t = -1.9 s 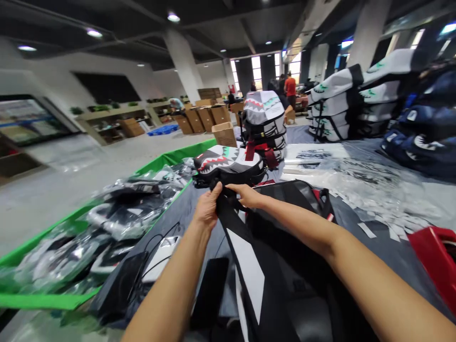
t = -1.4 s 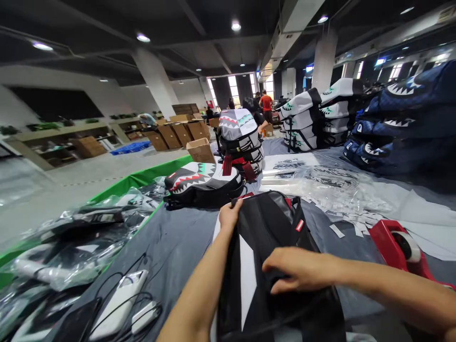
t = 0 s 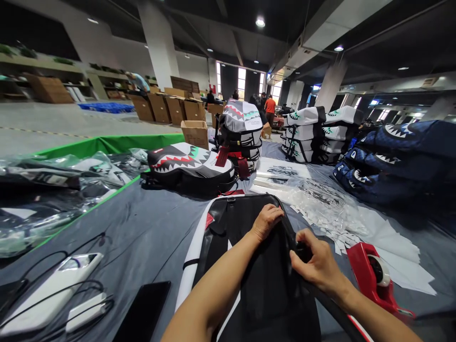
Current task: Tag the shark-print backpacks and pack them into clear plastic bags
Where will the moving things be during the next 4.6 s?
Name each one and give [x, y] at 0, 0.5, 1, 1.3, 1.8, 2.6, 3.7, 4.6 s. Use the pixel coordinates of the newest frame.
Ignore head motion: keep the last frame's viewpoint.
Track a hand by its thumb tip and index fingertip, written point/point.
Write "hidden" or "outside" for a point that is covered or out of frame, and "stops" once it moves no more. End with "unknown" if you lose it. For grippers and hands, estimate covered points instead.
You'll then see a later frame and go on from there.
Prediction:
black and white shark-print backpack: [256, 276] [263, 277] [268, 297] [262, 299] [258, 295] [255, 270] [252, 306] [255, 270]
left hand: [281, 217]/[286, 218] [303, 202]/[301, 203] [290, 210]/[295, 204] [281, 211]/[283, 213] [308, 312]/[306, 318] [243, 207]/[237, 197] [236, 218]/[236, 218] [262, 228]/[254, 215]
right hand: [294, 248]/[301, 244] [314, 200]/[318, 198] [308, 198]/[312, 195] [286, 188]/[293, 182] [255, 199]/[264, 193] [261, 207]/[263, 199] [257, 222]/[257, 215] [268, 206]/[263, 197]

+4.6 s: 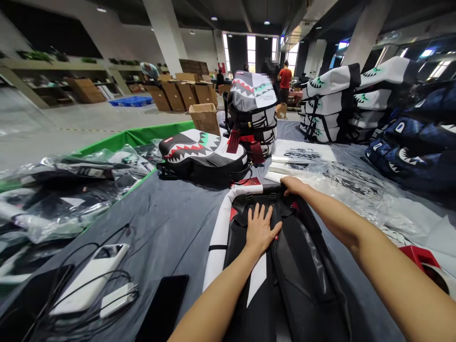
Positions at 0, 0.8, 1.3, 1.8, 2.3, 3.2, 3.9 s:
black and white shark-print backpack: [274, 266] [270, 258] [273, 257] [265, 246] [267, 244] [277, 279] [280, 272]
left hand: [280, 222]/[271, 207] [275, 215]/[274, 200] [259, 195]/[263, 190] [301, 312]/[286, 302] [279, 266]/[279, 258] [296, 311]/[289, 271] [284, 241]/[279, 222]
right hand: [286, 195]/[280, 185] [239, 197]/[236, 189] [260, 226]/[255, 223] [263, 229]/[260, 229] [274, 316]/[269, 315] [280, 265]/[271, 255] [322, 197]/[327, 182]

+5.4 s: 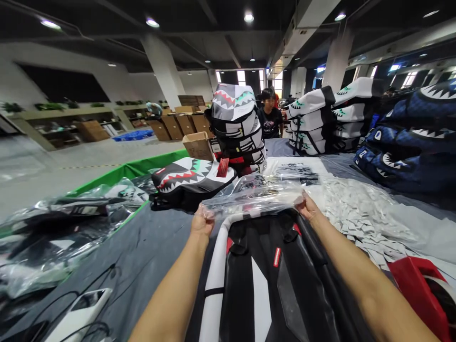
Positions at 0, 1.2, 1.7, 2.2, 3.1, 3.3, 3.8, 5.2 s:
black and white shark-print backpack: [267, 280] [267, 280] [267, 280] [284, 312] [284, 269] stops
clear plastic bag: [253, 197] [282, 290] outside outside [281, 301] [281, 301] [281, 301] [273, 287]
left hand: [205, 201]/[210, 204] outside unknown
right hand: [293, 193]/[300, 199] outside outside outside outside outside outside outside/[390, 318]

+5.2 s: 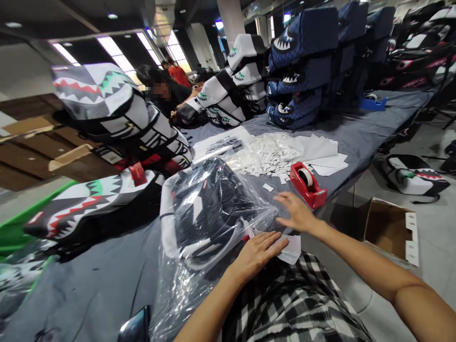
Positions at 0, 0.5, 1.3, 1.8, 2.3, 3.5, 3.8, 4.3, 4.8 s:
clear plastic bag: [208, 228] [225, 216] [231, 214] [229, 217] [222, 227] stops
red and white hang tag: [287, 248] [256, 192] hidden hidden hidden hidden hidden hidden hidden
left hand: [272, 250]/[287, 241] [248, 203]/[254, 196] [262, 178]/[261, 174] [195, 304]/[187, 299] outside outside/[183, 332] [153, 330]/[167, 322] [161, 300]/[163, 295] [233, 269]/[220, 266]
right hand: [280, 213]/[276, 199] [270, 185]/[266, 186] unknown

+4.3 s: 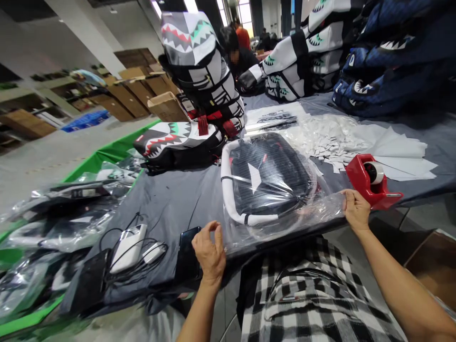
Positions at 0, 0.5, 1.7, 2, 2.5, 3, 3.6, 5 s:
left hand: [220, 228]/[218, 225] [277, 231]/[267, 223] [271, 211]/[266, 222] [273, 212]/[267, 222] [275, 213]/[266, 222] [271, 210]/[267, 220] [271, 210]/[268, 220] [242, 217]/[240, 223]
right hand: [346, 191]/[340, 195] [349, 190]/[341, 195] [388, 186]/[388, 188] [396, 186]/[391, 194] [404, 193]/[406, 201] [334, 198]/[338, 208] [290, 199]/[295, 189] unknown

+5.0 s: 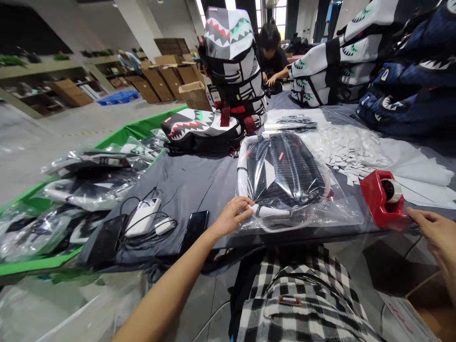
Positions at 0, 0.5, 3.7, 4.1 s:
grey shark-print backpack with red and green teeth: [202, 130] [202, 130] [201, 128] [230, 149]

